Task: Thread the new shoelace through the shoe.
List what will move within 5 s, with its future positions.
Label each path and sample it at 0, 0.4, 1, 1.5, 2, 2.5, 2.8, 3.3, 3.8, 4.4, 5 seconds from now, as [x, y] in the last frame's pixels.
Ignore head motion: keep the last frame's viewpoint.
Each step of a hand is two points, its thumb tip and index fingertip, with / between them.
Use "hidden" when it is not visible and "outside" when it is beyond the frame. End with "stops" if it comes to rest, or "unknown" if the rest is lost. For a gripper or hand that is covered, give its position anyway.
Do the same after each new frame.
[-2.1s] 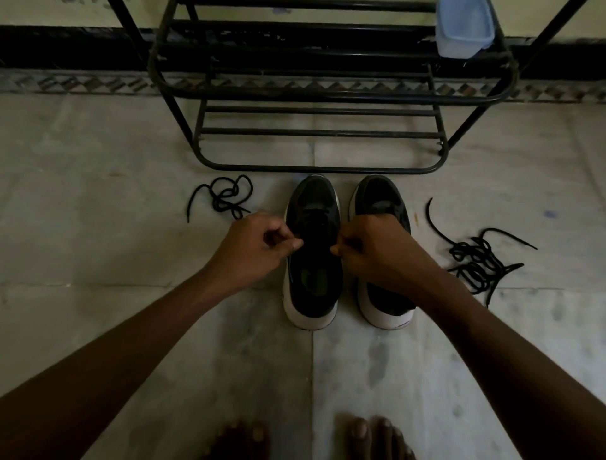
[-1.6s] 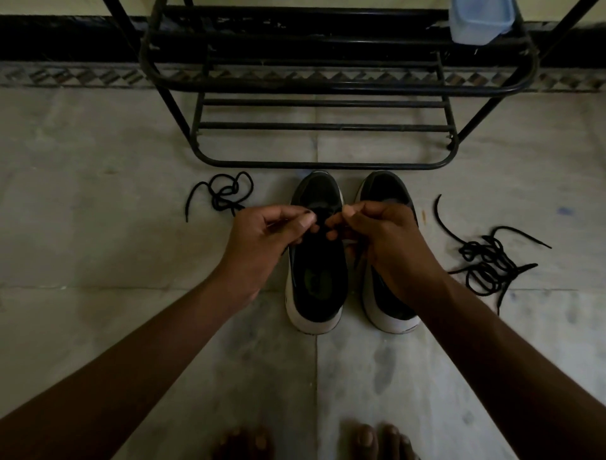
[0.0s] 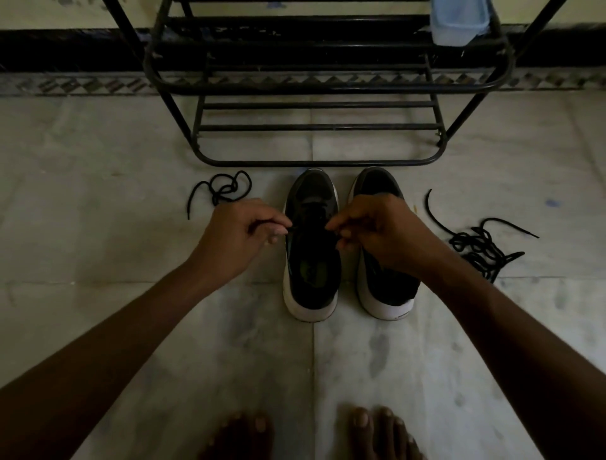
black shoelace of laced sneaker: [310, 228] [307, 218] [323, 211] [319, 207] [313, 208] [314, 214] [316, 221] [314, 232] [308, 222] stops
left hand: [282, 224]/[288, 222] [305, 193]/[302, 197] [323, 205]/[318, 214] [322, 223]/[315, 219] [296, 205]/[303, 198] [304, 216]/[294, 193] [282, 219]/[263, 201] [277, 227]/[252, 220] [205, 210]/[204, 195] [194, 213]/[197, 202] [180, 218]/[173, 199]
right hand: [348, 229]/[331, 227] [321, 239]/[304, 233] [329, 209]/[325, 208] [330, 215]/[323, 209] [322, 218]/[325, 215] [326, 219]/[322, 212] [354, 229]/[346, 222] [358, 233]/[348, 235] [274, 207]/[275, 203] [234, 203]/[224, 176] [230, 183]/[234, 188]

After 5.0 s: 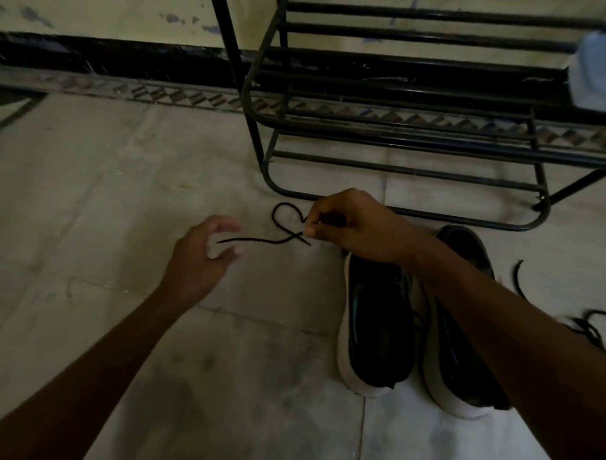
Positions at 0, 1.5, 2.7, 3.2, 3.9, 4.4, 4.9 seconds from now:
black shoelace: [292, 230] [309, 254] [315, 251] [326, 269] [332, 280] [332, 271] [335, 272]
left hand: [243, 250]/[240, 229] [273, 186]/[276, 191] [290, 265]/[293, 268] [315, 269]/[300, 227] [323, 255]/[322, 249] [313, 246]/[313, 238] [311, 246]/[318, 237]
right hand: [307, 228]/[309, 233] [391, 206]/[377, 206] [355, 215]/[349, 230] [365, 245]/[359, 255] [359, 246]/[356, 240] [346, 250]/[344, 264] [351, 250]/[348, 263]

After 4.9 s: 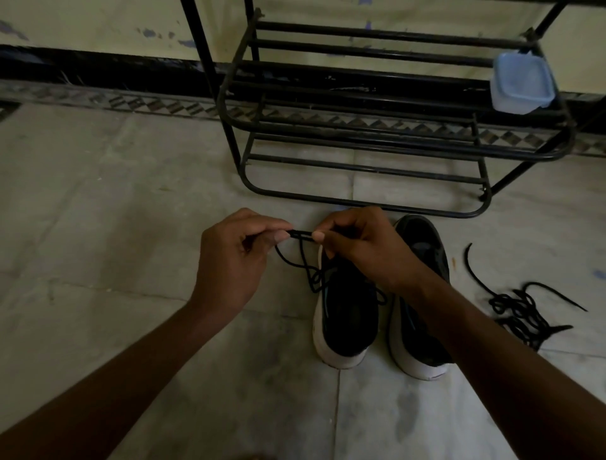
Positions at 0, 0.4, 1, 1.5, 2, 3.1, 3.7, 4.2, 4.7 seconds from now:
black shoelace: [301, 247] [299, 238] [292, 239] [294, 238] [266, 270] [283, 238] [286, 247] [298, 214] [274, 233]
left hand: [282, 229]/[288, 222] [274, 214]/[277, 220] [272, 214]/[269, 210] [276, 216]/[277, 214] [258, 203]/[257, 208] [276, 216]/[287, 221] [285, 212]/[292, 221] [280, 216]/[293, 221] [268, 191]/[281, 194]
right hand: [317, 233]/[315, 244] [314, 229]/[313, 243] [305, 239]/[308, 256] [307, 237]/[306, 250] [284, 285]/[286, 291] [319, 227]/[320, 239] [304, 242]/[302, 248] [333, 219]/[326, 221] [294, 272]/[289, 279]

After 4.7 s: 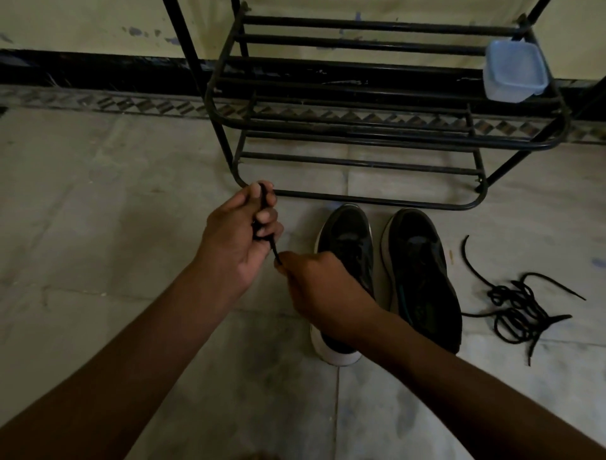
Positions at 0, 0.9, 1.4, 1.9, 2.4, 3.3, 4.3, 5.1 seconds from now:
black shoelace: [266, 232] [281, 235] [267, 271] [274, 225] [301, 229] [306, 229] [315, 243] [342, 232]
left hand: [258, 190]/[272, 192] [270, 206]/[277, 201] [262, 179]/[269, 180] [262, 189]/[267, 194] [281, 221]/[284, 227] [290, 233]/[288, 225] [299, 226]/[301, 223] [342, 277]/[347, 237]
right hand: [288, 272]/[283, 278] [259, 259]/[261, 215] [273, 270]/[272, 206] [292, 230]/[284, 243] [319, 224]/[317, 238] [318, 220]/[316, 233] [320, 218]/[321, 224] [337, 186]/[334, 194]

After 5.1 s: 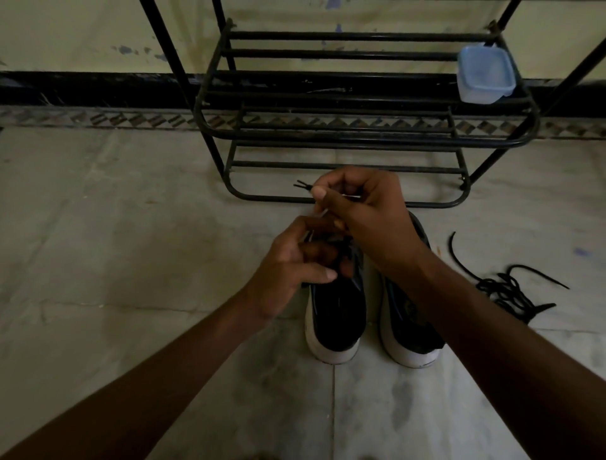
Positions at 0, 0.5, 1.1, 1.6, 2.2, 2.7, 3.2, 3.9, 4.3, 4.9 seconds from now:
black shoelace: [329, 232] [367, 277] [469, 343] [467, 335] [468, 330] [468, 329] [467, 327] [469, 325] [470, 324] [472, 314]
left hand: [331, 275]/[334, 237] [324, 292]/[334, 298] [434, 286]/[442, 285] [409, 248]/[411, 241] [413, 247]/[412, 239] [410, 243]/[412, 243] [416, 250]/[411, 239] [397, 240]/[407, 238] [397, 217]/[399, 221] [400, 199]/[396, 221]
right hand: [321, 189]/[319, 196] [406, 190]/[402, 192] [448, 240]/[447, 242] [432, 240]/[431, 242] [424, 243]/[428, 241] [421, 247]/[424, 243] [424, 245]/[425, 245] [433, 228]/[433, 230] [423, 232]/[422, 234] [423, 233]/[424, 238]

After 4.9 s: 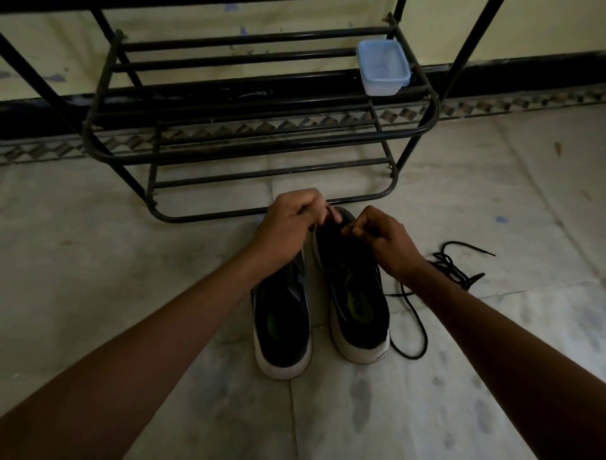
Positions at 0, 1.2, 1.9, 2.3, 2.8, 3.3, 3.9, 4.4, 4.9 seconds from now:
black shoelace: [407, 302] [352, 360] [337, 197] [344, 220] [335, 212] [338, 246] stops
left hand: [321, 201]/[321, 224] [368, 314]/[357, 325] [293, 200]/[292, 207] [337, 233]/[327, 191] [333, 221]/[327, 208] [317, 233]/[323, 231] [326, 239]/[331, 235] [328, 241]/[332, 241] [329, 236]/[335, 236]
right hand: [357, 229]/[357, 233] [358, 213]/[360, 219] [402, 190]/[403, 193] [349, 209]/[353, 213] [341, 204]/[340, 204] [359, 239]/[359, 235] [350, 245]/[347, 242] [346, 247]/[344, 246] [341, 242]/[338, 243]

